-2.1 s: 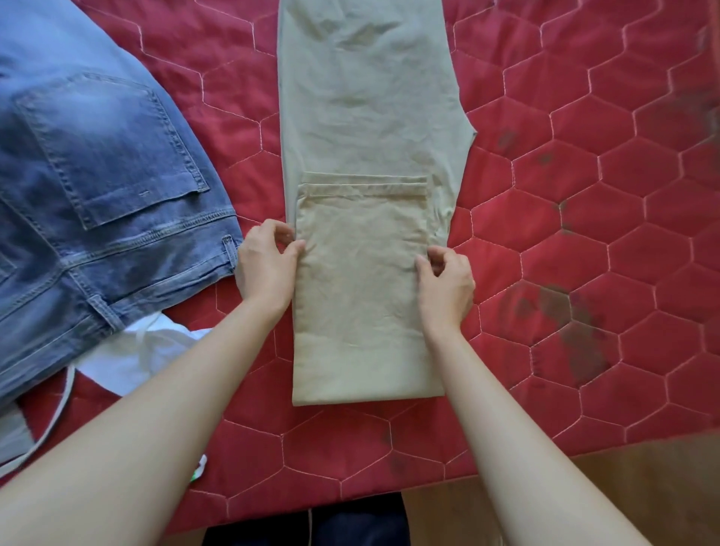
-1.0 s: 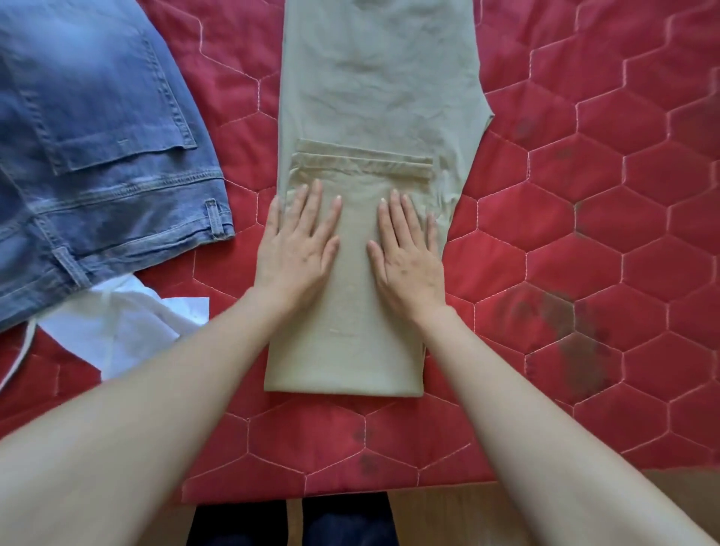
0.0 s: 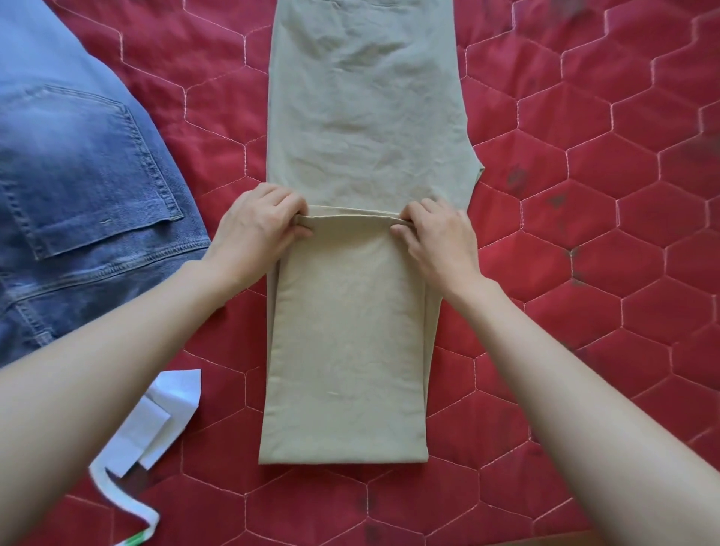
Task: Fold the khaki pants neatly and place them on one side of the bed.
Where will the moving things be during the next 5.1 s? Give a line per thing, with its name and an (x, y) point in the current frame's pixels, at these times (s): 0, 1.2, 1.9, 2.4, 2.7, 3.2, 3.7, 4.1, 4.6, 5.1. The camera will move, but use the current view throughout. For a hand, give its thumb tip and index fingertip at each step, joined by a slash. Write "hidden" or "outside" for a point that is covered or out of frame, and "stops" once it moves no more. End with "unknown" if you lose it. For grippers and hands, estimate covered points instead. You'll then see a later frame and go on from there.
khaki pants: (360, 214) (362, 216) (359, 215) (359, 215) (359, 215) (359, 215) (359, 215) (362, 228) (391, 303) (410, 390)
left hand: (306, 227)/(294, 216) (311, 239)/(327, 211) (316, 262)/(315, 216) (325, 270)/(336, 226) (326, 270)/(337, 228) (329, 282)/(329, 234) (320, 450)/(324, 395) (264, 434)/(289, 416) outside/(222, 529) outside
right hand: (396, 220)/(406, 221) (372, 214)/(381, 206) (381, 263)/(398, 226) (363, 311)/(381, 274) (377, 340)/(404, 303) (382, 402)/(402, 363) (367, 411)/(398, 364) (400, 421)/(387, 402) outside/(515, 524) outside/(621, 542)

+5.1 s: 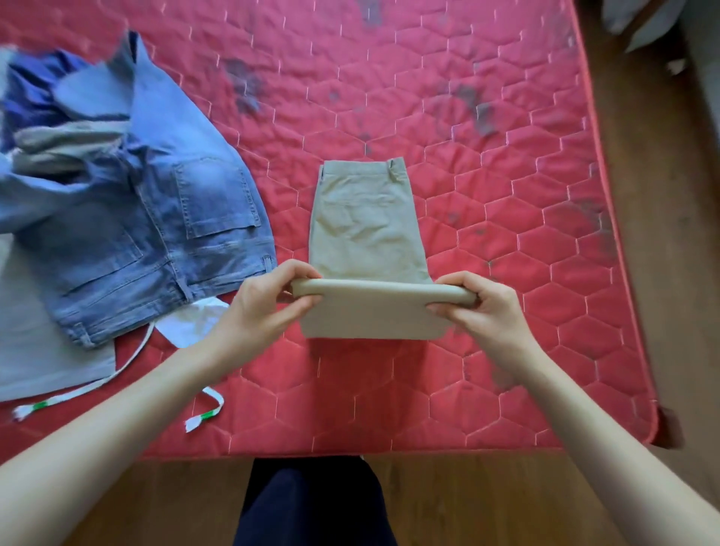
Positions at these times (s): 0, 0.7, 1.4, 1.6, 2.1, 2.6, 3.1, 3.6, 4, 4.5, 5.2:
khaki pants: (371, 259) (365, 244) (367, 235) (364, 228) (364, 228) (364, 228) (364, 228) (364, 228) (364, 228) (366, 234) (359, 261)
left hand: (314, 300)/(319, 284) (324, 180)/(323, 169) (350, 210)/(350, 188) (355, 242)/(349, 219) (334, 292)/(337, 268) (369, 228)/(374, 207) (336, 178)/(336, 157) (339, 179)/(336, 157) (360, 296)/(363, 270) (381, 193)/(389, 173) (330, 227)/(323, 203)
right hand: (430, 313)/(432, 296) (389, 178)/(392, 170) (388, 165)/(392, 156) (384, 167)/(388, 154) (406, 285)/(414, 265) (388, 232)/(399, 211) (360, 191)/(359, 173) (374, 225)/(389, 206) (396, 267)/(412, 250) (400, 275)/(417, 260) (407, 274)/(418, 253)

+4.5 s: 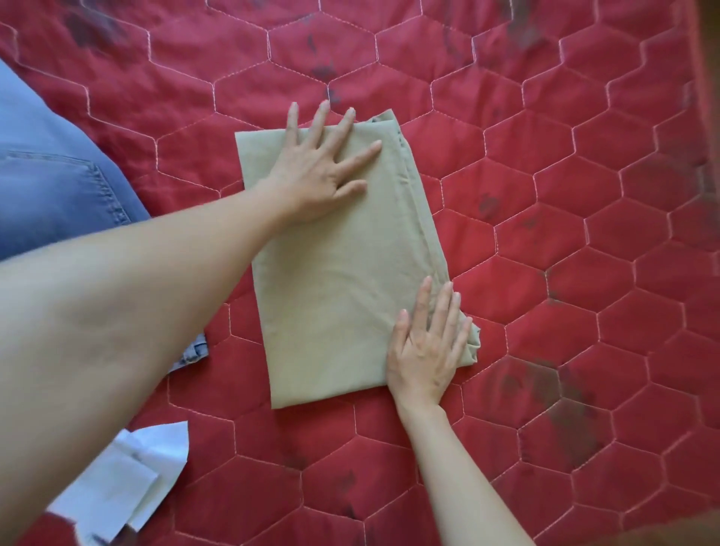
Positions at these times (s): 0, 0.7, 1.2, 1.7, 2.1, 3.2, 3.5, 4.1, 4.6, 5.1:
khaki pants: (349, 265) (343, 310) (362, 358) (379, 350) (549, 309) (595, 245) stops
left hand: (366, 179)/(375, 137) (286, 252)/(266, 208) (270, 351)/(244, 302) (281, 343)/(257, 298) (459, 317)/(436, 274) (583, 235)/(573, 199) (543, 262)/(522, 225) (615, 249)/(595, 204) (586, 254)/(566, 216) outside
right hand: (411, 314)/(436, 284) (422, 309)/(436, 272) (457, 350)/(479, 320) (474, 343)/(497, 310) (632, 285)/(650, 248) (614, 231)/(616, 195) (675, 234)/(690, 201) (626, 227)/(629, 190) (638, 231)/(637, 194) (496, 513)/(486, 462)

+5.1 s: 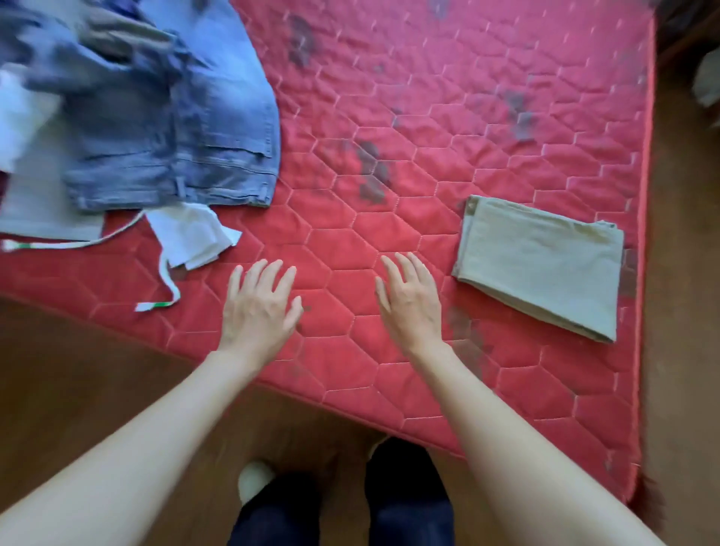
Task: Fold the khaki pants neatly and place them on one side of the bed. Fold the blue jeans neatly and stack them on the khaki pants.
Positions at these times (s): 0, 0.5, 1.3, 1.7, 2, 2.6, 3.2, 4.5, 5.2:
blue jeans: (174, 107) (174, 107) (174, 107) (174, 107) (177, 101) outside hidden outside outside
left hand: (291, 300)/(286, 275) outside (74, 173)/(75, 136) (91, 217)/(128, 190) (87, 177)/(110, 168) outside unknown
right hand: (381, 278)/(388, 261) (86, 250)/(112, 211) (209, 176)/(205, 146) (258, 217)/(248, 195) (263, 195)/(257, 178) outside unknown

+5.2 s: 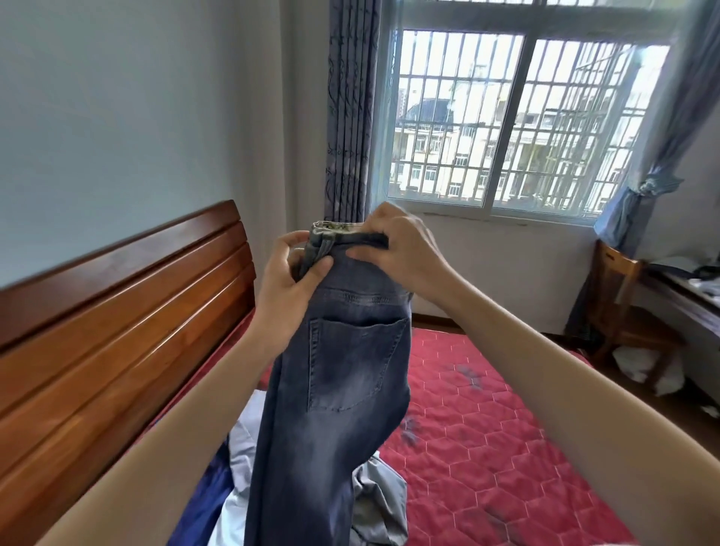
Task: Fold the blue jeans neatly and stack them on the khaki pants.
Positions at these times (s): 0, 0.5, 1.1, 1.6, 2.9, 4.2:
blue jeans: (332, 422) (346, 449) (318, 432) (304, 438) outside (471, 523)
left hand: (331, 256)/(316, 236) (325, 243)/(342, 248) (310, 230)/(326, 231) (308, 261)/(310, 233) outside (436, 520)/(425, 504)
right hand: (346, 248)/(352, 237) (357, 230)/(371, 231) (337, 232)/(351, 235) (317, 263)/(325, 247) outside (469, 437)/(468, 429)

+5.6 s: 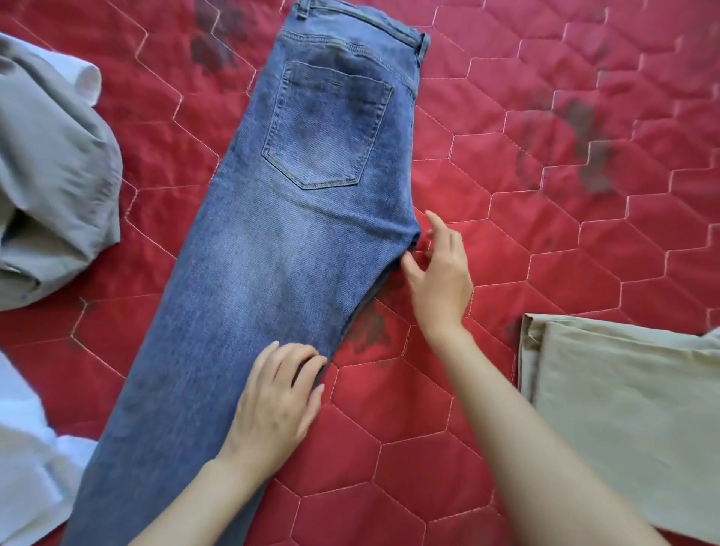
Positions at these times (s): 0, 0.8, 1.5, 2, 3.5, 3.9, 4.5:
blue jeans: (276, 265) (304, 253) (304, 253) (304, 253) (176, 408) (195, 405) (221, 413)
left hand: (317, 381)/(315, 355) (325, 212)/(318, 176) (317, 150)/(314, 114) (313, 157)/(312, 122) outside outside outside
right hand: (403, 248)/(423, 214) (374, 215)/(387, 180) (367, 62)/(389, 25) (324, 111)/(329, 71) outside outside outside

